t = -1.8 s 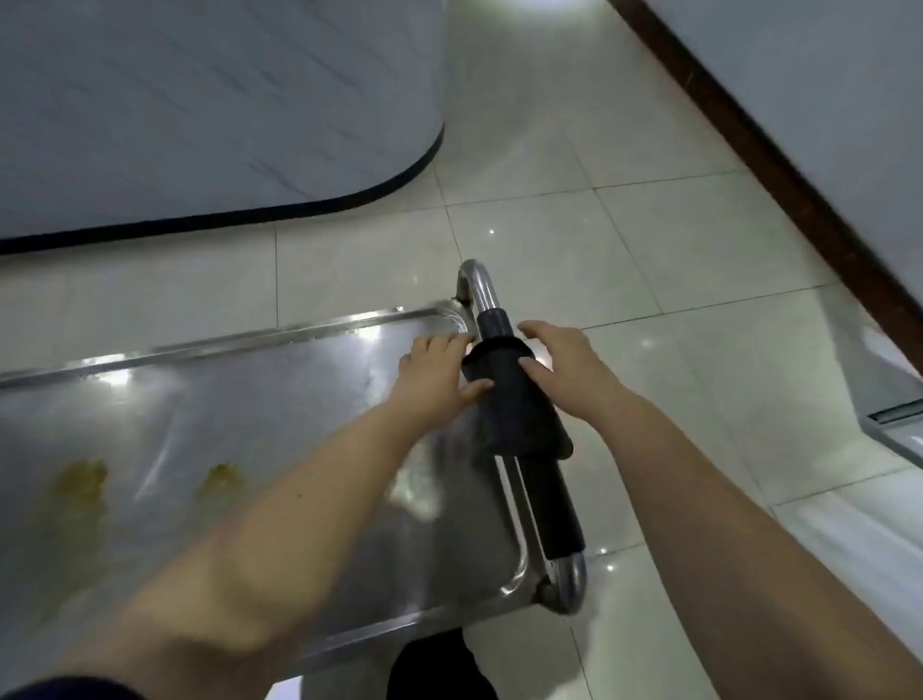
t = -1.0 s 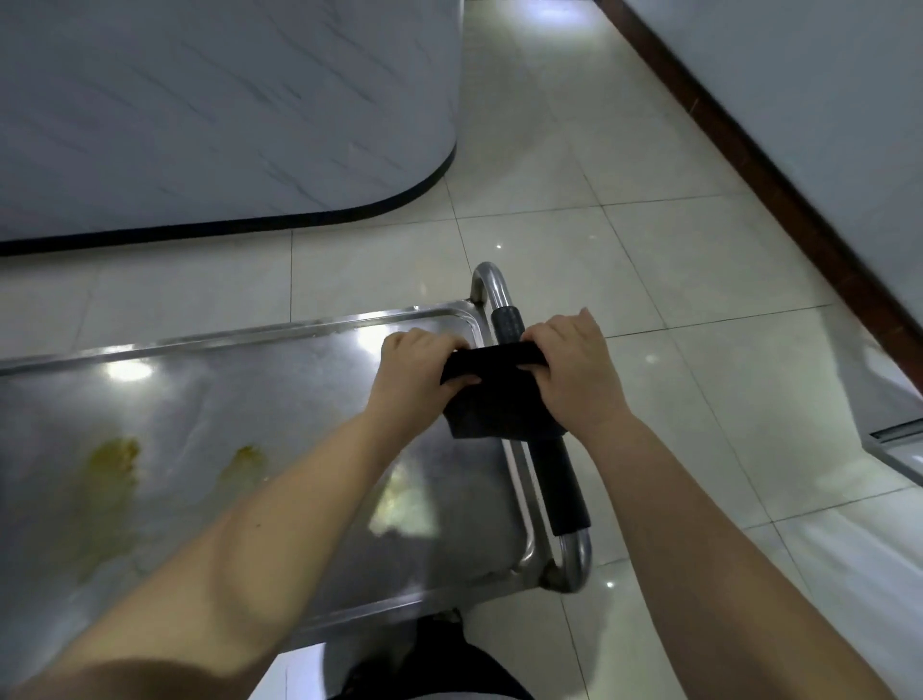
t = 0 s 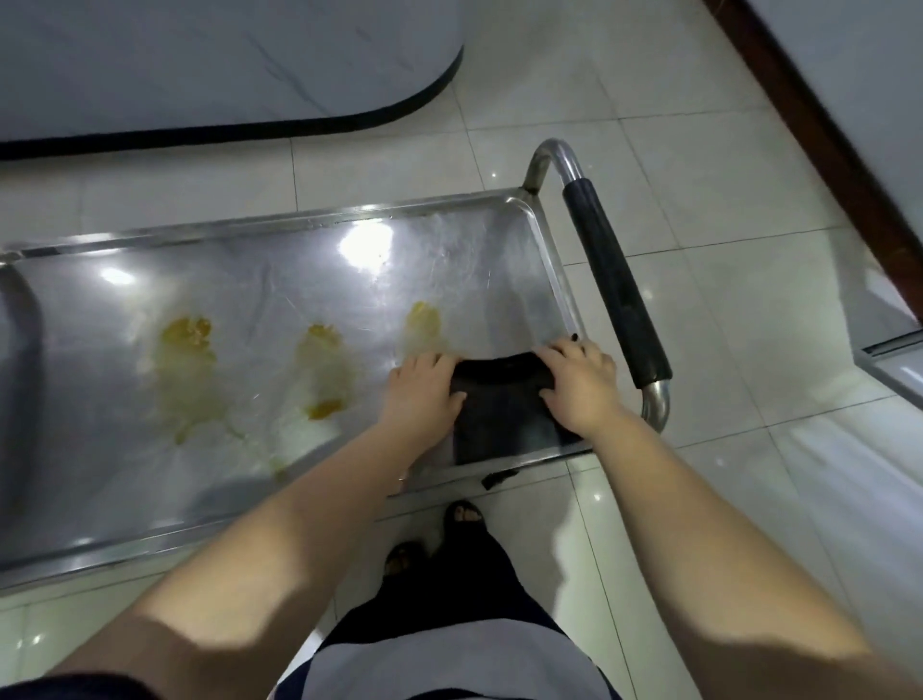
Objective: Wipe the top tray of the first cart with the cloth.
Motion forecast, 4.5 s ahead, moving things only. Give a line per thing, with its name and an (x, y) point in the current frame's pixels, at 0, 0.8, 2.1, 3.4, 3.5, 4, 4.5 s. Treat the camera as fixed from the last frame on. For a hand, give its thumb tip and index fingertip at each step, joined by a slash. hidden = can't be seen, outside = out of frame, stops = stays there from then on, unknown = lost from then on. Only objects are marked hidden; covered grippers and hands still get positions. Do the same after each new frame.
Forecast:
dark folded cloth: (508, 408) (496, 310) (462, 398) (397, 234) (400, 232) (417, 249) (463, 272)
left hand: (461, 387)/(458, 355) (383, 281)/(376, 252) (323, 272)/(318, 245) (324, 267)/(316, 238) stops
right hand: (540, 387)/(533, 345) (458, 334)/(461, 296) (422, 437)/(417, 397) (353, 254)/(358, 221) (361, 255)/(365, 222) (377, 278)/(379, 241) (419, 300)/(425, 262)

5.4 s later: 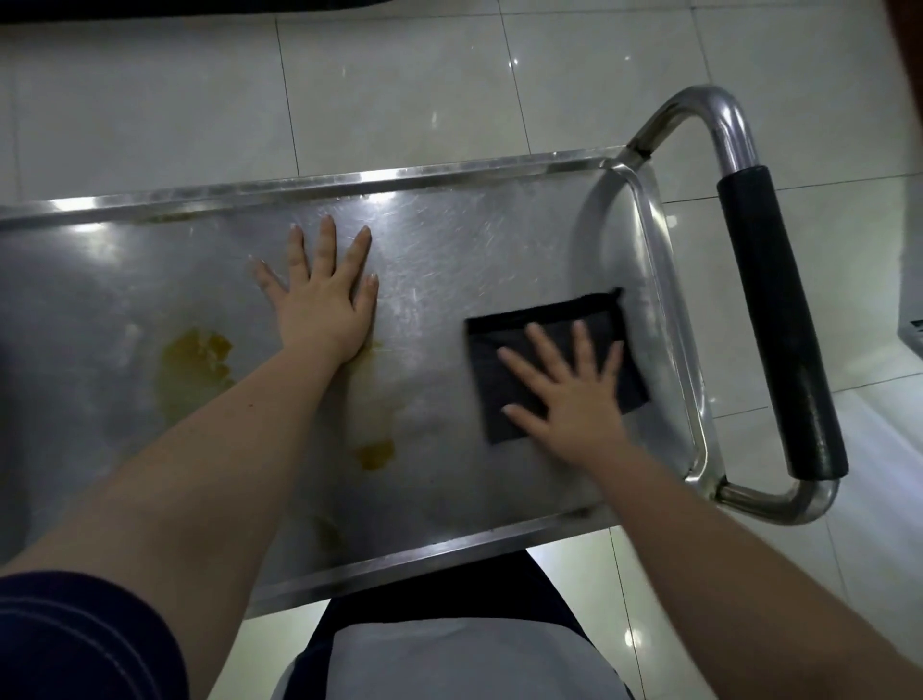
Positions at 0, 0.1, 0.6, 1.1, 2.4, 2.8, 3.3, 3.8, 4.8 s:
dark folded cloth: (555, 365) (625, 357) (547, 437) (546, 460) (354, 272) (393, 472) (357, 340) (334, 303) (354, 255)
left hand: (369, 273)/(358, 228) (370, 273)/(359, 229) (371, 272)/(360, 229) (373, 273)/(361, 229) (212, 331)/(194, 284) (214, 332)/(196, 286) (215, 330)/(197, 285) (210, 328)/(192, 282) (214, 312)/(196, 264)
right hand: (508, 404)/(509, 347) (570, 385)/(578, 333) (504, 478)/(500, 418) (489, 506)/(492, 442) (304, 320)/(303, 259) (346, 528)/(334, 461) (306, 392)/(304, 329) (280, 342)/(277, 278) (301, 293)/(309, 234)

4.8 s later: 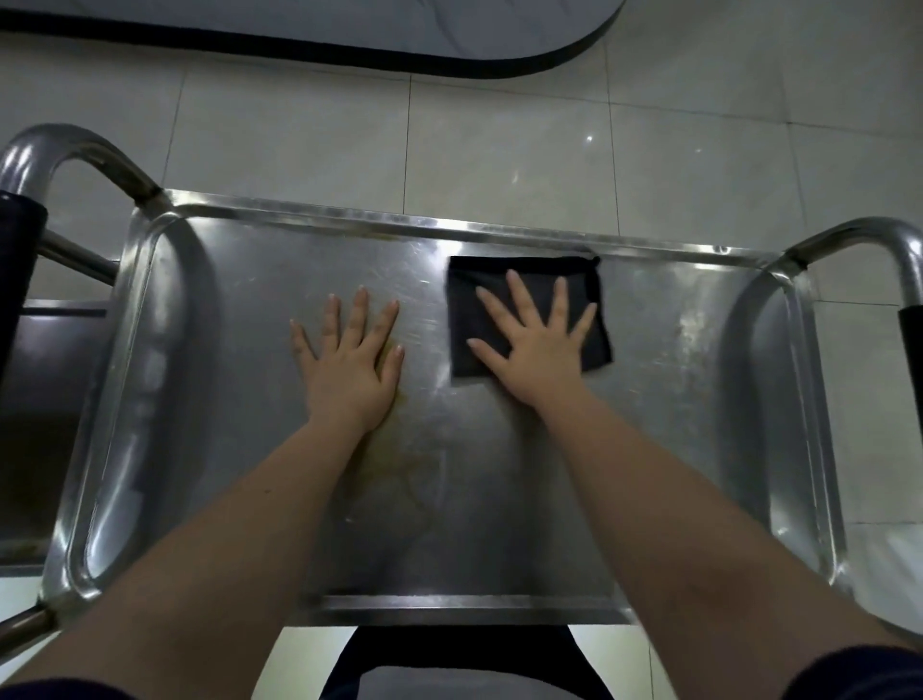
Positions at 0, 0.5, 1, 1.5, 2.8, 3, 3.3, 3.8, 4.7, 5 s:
dark folded cloth: (528, 315) (501, 389) (561, 432) (683, 484) (491, 505) (437, 526) (377, 428) (379, 378) (345, 328) (354, 521)
left hand: (395, 343)/(388, 297) (392, 342)/(387, 297) (395, 341)/(389, 298) (399, 342)/(393, 299) (250, 348)/(252, 304) (248, 347)/(251, 302) (250, 339)/(247, 292) (249, 331)/(247, 285) (221, 359)/(214, 311) (221, 360)/(217, 314)
right hand: (474, 340)/(488, 287) (438, 422)/(452, 365) (485, 467)/(503, 405) (619, 509)/(636, 454) (431, 525)/(445, 462) (371, 557)/(385, 488) (314, 452)/(331, 389) (313, 412)/(330, 347) (279, 357)/(302, 297) (288, 560)/(300, 490)

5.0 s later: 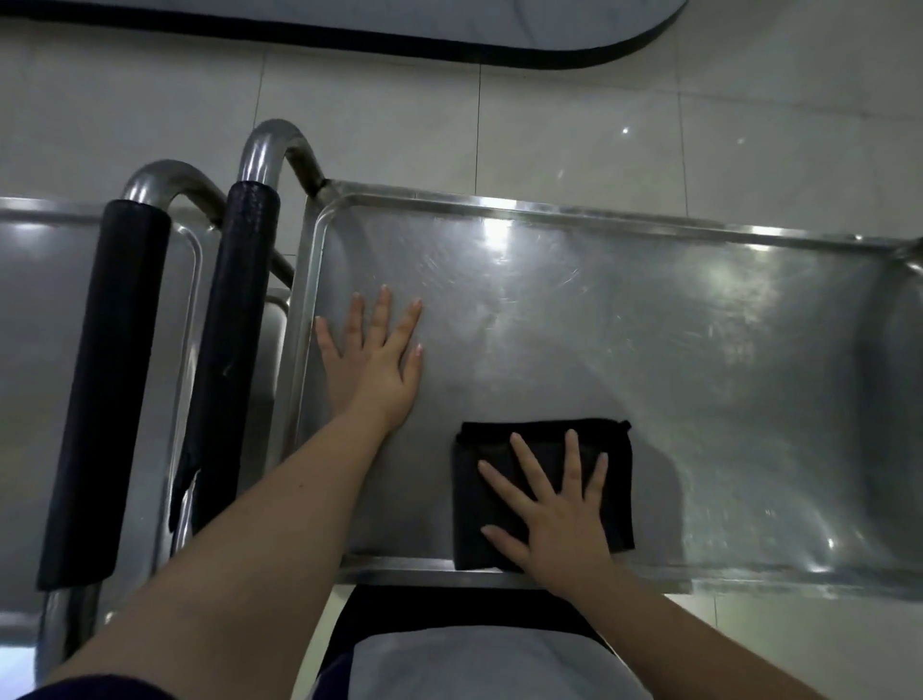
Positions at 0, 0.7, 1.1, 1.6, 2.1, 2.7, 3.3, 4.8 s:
dark folded cloth: (542, 494) (668, 297) (561, 352) (517, 412) (557, 460) (628, 506) (465, 499) (379, 373)
left hand: (413, 340)/(408, 297) (416, 341)/(408, 296) (415, 340)/(408, 297) (413, 338)/(407, 296) (420, 341)/(415, 297) (423, 340)/(417, 298) (492, 486)/(489, 429) (428, 375)/(403, 321)
right hand: (484, 527)/(484, 463) (611, 303)/(637, 259) (509, 375)/(522, 320) (464, 449)/(467, 388) (496, 500)/(501, 435) (562, 532)/(574, 470) (532, 400)/(538, 354) (480, 312)/(488, 269)

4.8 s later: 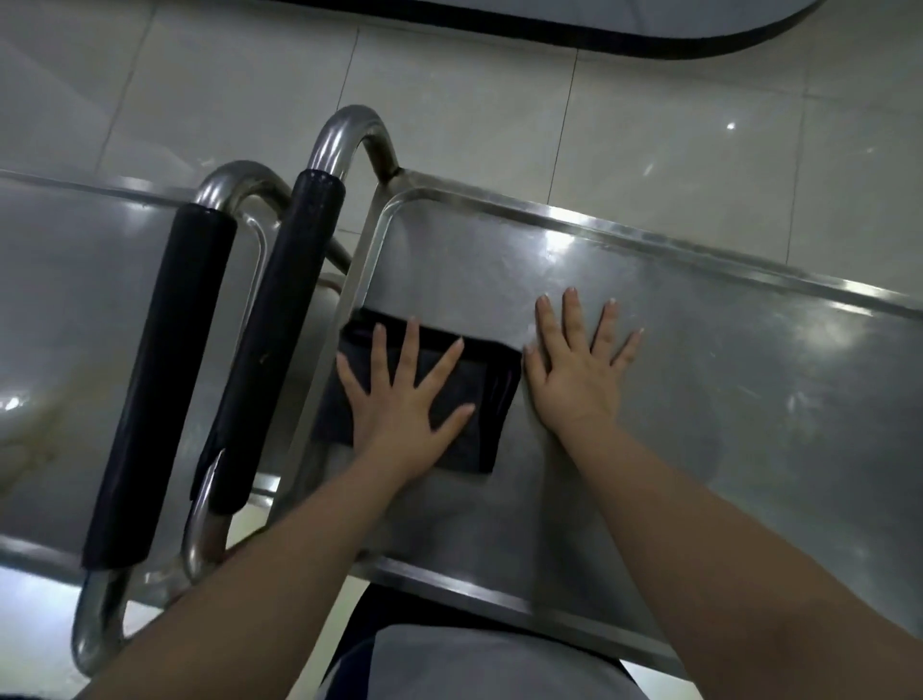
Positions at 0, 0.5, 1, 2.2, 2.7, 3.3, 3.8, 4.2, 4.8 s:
dark folded cloth: (418, 393) (391, 487) (439, 320) (396, 453) (538, 306) (510, 405) (431, 427) (427, 507) (466, 561)
left hand: (468, 403)/(451, 341) (438, 497)/(420, 432) (489, 320)/(471, 261) (451, 458)/(435, 392) (605, 317)/(579, 253) (571, 423)/(549, 353) (494, 436)/(461, 368) (481, 530)/(458, 454) (520, 588)/(495, 504)
right hand: (533, 343)/(550, 298) (552, 358)/(575, 304) (540, 366)/(564, 314) (595, 381)/(624, 330) (599, 382)/(628, 332) (609, 384)/(629, 331) (613, 500)/(635, 448) (614, 501)/(634, 447) (604, 512)/(623, 453)

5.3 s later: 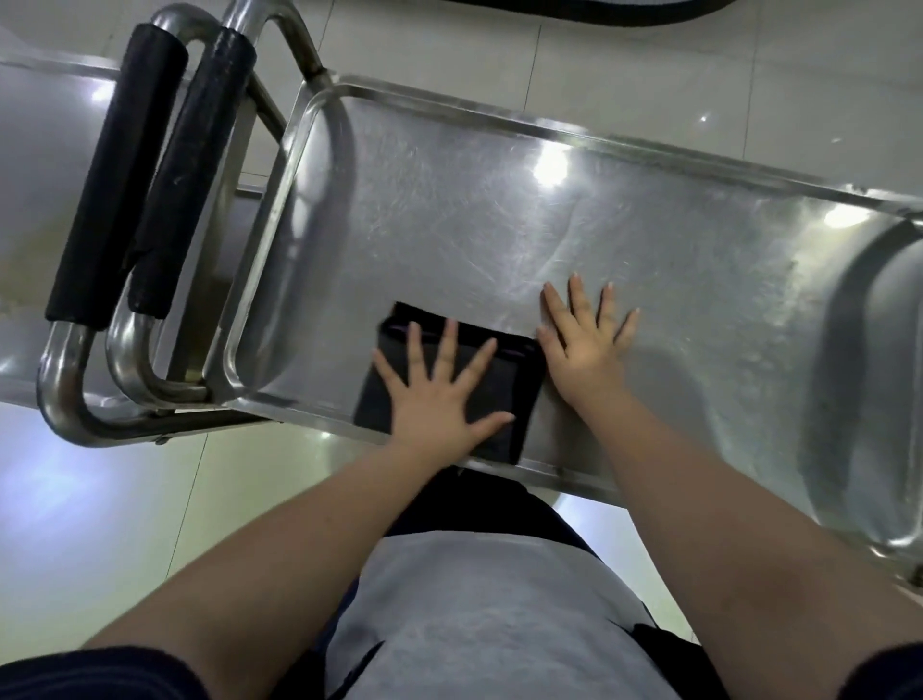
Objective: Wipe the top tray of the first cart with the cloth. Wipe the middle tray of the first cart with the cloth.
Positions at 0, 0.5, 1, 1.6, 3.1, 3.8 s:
dark folded cloth: (450, 384) (484, 395) (495, 407) (525, 600) (638, 520) (647, 467)
left hand: (507, 408)/(481, 339) (477, 357)/(482, 317) (469, 366)/(466, 349) (471, 568)/(474, 558) (615, 499)/(620, 486) (589, 374)/(593, 348)
right hand: (540, 323)/(547, 286) (514, 372)/(526, 347) (534, 369)/(535, 360) (598, 605)/(599, 586) (681, 530)/(675, 524) (619, 456)/(637, 425)

